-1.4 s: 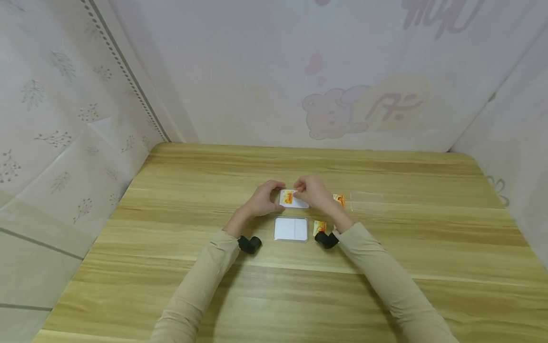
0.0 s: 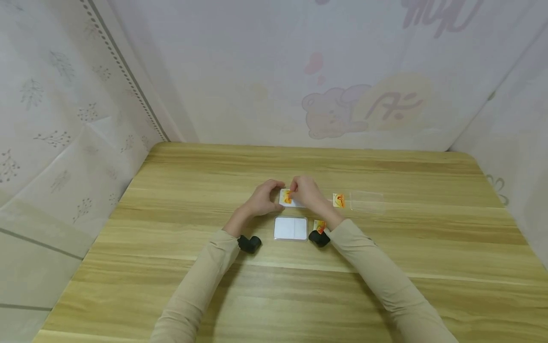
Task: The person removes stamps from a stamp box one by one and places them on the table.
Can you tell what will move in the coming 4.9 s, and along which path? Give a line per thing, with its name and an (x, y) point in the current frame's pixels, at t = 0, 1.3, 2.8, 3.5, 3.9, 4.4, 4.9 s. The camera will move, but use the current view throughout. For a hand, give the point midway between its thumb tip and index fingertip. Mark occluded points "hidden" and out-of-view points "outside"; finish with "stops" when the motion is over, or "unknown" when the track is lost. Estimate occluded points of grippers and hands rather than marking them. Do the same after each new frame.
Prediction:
yellow and orange stamp: (287, 196) (294, 195) (315, 197) (323, 199) stops
right hand: (284, 195) (291, 190) (313, 192) (320, 193) stops

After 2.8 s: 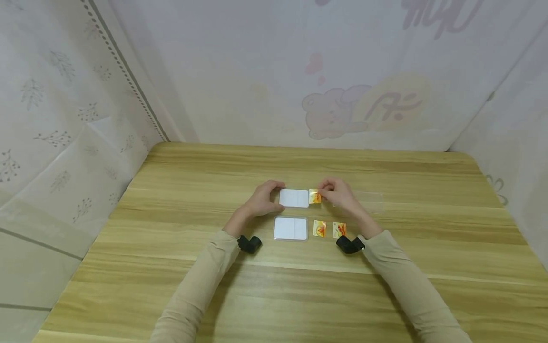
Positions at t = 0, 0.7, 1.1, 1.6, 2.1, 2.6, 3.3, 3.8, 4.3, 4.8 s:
left hand: (278, 197) (278, 197) (278, 197) (278, 197) (278, 197) (278, 197) (298, 192) (320, 193) (339, 196) (349, 197)
right hand: (313, 191) (320, 192) (319, 194) (320, 197) (321, 195) (325, 191) (347, 190) (361, 193) (371, 197) (375, 200)

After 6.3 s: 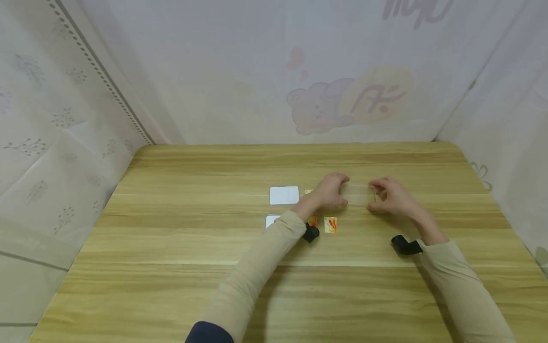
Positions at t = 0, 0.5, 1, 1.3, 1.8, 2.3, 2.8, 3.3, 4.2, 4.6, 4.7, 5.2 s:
clear plastic box lid: (358, 193) (362, 192) (361, 191) (356, 190) (348, 188) (336, 188) (324, 188) (311, 189) (292, 190) (285, 190) stops
left hand: (343, 191) (347, 189) (344, 187) (339, 187) (330, 185) (319, 186) (307, 186) (294, 187) (274, 189) (269, 189) (268, 190) (266, 193)
right hand: (364, 196) (369, 195) (368, 194) (363, 193) (354, 191) (343, 190) (330, 189) (318, 190) (297, 190) (291, 190) (290, 190) (288, 194)

